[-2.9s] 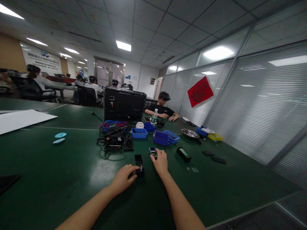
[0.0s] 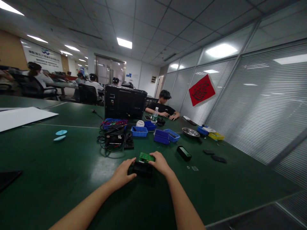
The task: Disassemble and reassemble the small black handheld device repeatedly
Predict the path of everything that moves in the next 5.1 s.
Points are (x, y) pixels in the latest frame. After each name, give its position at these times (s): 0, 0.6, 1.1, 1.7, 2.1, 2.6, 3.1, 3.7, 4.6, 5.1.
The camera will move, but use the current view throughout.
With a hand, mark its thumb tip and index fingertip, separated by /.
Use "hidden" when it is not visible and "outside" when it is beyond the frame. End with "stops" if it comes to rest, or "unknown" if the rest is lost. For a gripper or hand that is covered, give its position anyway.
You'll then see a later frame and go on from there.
black handheld device casing: (141, 169) (139, 168) (139, 169) (139, 166) (152, 157) (147, 159) (148, 158) (151, 156) (141, 164) (132, 163)
green circuit board with small screen: (147, 158) (144, 157) (142, 163) (140, 163) (152, 154) (145, 159) hidden hidden hidden hidden
right hand: (150, 163)/(149, 155) (148, 162)/(147, 155) (147, 168)/(144, 160) (141, 171)/(143, 161) (153, 154)/(156, 156) (147, 164)/(151, 157) (150, 162)/(151, 155) (147, 159)/(152, 154) (142, 159)/(143, 157) (137, 166)/(138, 159)

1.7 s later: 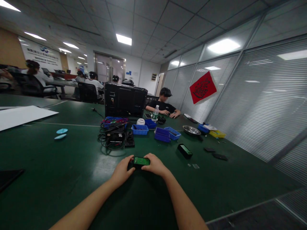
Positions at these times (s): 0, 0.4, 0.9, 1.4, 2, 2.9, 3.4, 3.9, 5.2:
black handheld device casing: (141, 164) (153, 155) (148, 157) (149, 156) (152, 154) (142, 162) (133, 161) (131, 161) (65, 153)
green circuit board with small screen: (141, 161) (153, 152) (146, 157) hidden hidden hidden hidden hidden hidden
left hand: (133, 169)/(134, 156) (133, 168)/(134, 157) (133, 169)/(135, 158) (133, 169)/(135, 159) (133, 169)/(136, 159) (134, 168)/(135, 157) (134, 168)/(132, 154) (132, 166)/(129, 154) (70, 154)/(60, 150)
right hand: (142, 169)/(144, 159) (154, 152)/(157, 154) (148, 162)/(152, 155) (151, 160)/(152, 153) (148, 157)/(153, 152) (143, 157)/(144, 155) (138, 164)/(139, 157) (154, 158)/(150, 159) (153, 161)/(149, 163)

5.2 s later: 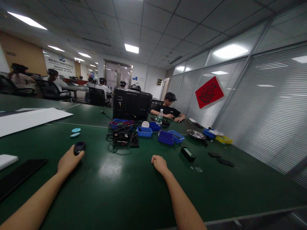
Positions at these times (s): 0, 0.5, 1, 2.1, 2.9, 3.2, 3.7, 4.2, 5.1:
black handheld device casing: (79, 149) (86, 151) (115, 156) (144, 156) (168, 147) (152, 153) (145, 162) (144, 160) (148, 157)
left hand: (84, 150)/(75, 146) (89, 152)/(82, 147) (116, 159)/(112, 150) (135, 155)/(140, 155) (133, 155)/(136, 156) (134, 155)/(137, 156) (134, 156)/(137, 155) (136, 156)/(139, 155) (138, 158)/(142, 156)
right hand: (156, 161)/(152, 163) (156, 161)/(152, 163) (155, 161)/(152, 164) (144, 161)/(149, 150) (167, 150)/(173, 144) (155, 150)/(154, 151) (149, 157)/(150, 163) (141, 161)/(148, 151) (152, 154)/(151, 151)

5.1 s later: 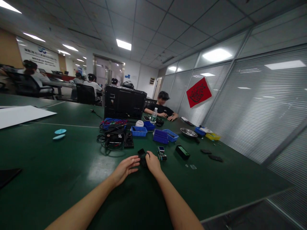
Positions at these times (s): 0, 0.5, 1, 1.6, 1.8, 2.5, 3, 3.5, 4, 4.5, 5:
black handheld device casing: (143, 158) (142, 158) (142, 160) (137, 159) (137, 160) (144, 163) (145, 163) (145, 163) (145, 163) (146, 165) (145, 162)
green circuit board with small screen: (162, 153) (162, 153) (162, 153) (162, 153) (162, 153) (161, 152) (161, 153) (155, 157) (154, 156) (152, 156) (149, 153)
left hand: (134, 160)/(137, 157) (133, 160)/(136, 157) (135, 162)/(137, 159) (136, 168)/(137, 159) (137, 170)/(139, 162) (140, 178)/(144, 164) (138, 177)/(143, 164) (138, 178)/(144, 165) (138, 167)/(141, 153) (142, 170)/(143, 152) (140, 167)/(139, 149)
right hand: (148, 155)/(147, 152) (146, 155)/(145, 157) (146, 158)/(145, 159) (140, 158)/(139, 155) (146, 155)/(146, 152) (160, 156)/(163, 153) (163, 153)/(164, 153) (155, 155)/(160, 153) (155, 161)/(155, 154) (155, 161)/(154, 155) (152, 158)/(151, 150)

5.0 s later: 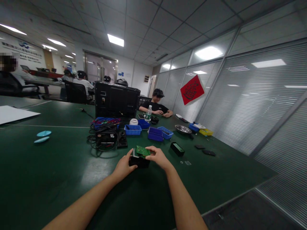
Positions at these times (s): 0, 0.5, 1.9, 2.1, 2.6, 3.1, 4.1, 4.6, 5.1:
black handheld device casing: (139, 162) (139, 163) (150, 152) (146, 153) (145, 153) (140, 154) (135, 158) (133, 157) (129, 156)
green circuit board with small screen: (142, 152) (141, 157) (150, 150) (146, 152) hidden hidden hidden hidden hidden
left hand: (135, 166)/(133, 149) (135, 167)/(133, 149) (132, 162)/(132, 150) (132, 162)/(133, 151) (133, 163)/(133, 152) (132, 162)/(133, 151) (136, 162)/(134, 151) (135, 161)/(132, 150) (130, 160)/(128, 148)
right hand: (146, 157)/(145, 148) (145, 162)/(143, 154) (149, 153)/(153, 151) (146, 157)/(150, 152) (147, 157)/(149, 147) (137, 158)/(140, 151) (141, 159)/(138, 154) (138, 162)/(135, 158) (141, 159)/(138, 157)

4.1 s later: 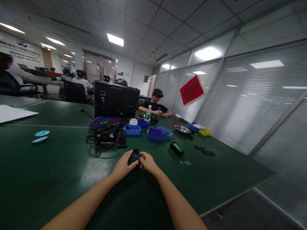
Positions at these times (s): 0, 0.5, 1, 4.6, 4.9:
black handheld device casing: (135, 158) (132, 157) (129, 156) (51, 156) (55, 154)
left hand: (136, 162)/(134, 151) (134, 161)/(132, 150) (130, 160)/(128, 148) (58, 154)/(41, 153) (60, 154)/(51, 151)
right hand: (140, 159)/(138, 154) (138, 162)/(135, 158) (141, 159)/(138, 157) (134, 154)/(134, 155) (137, 154)/(136, 155)

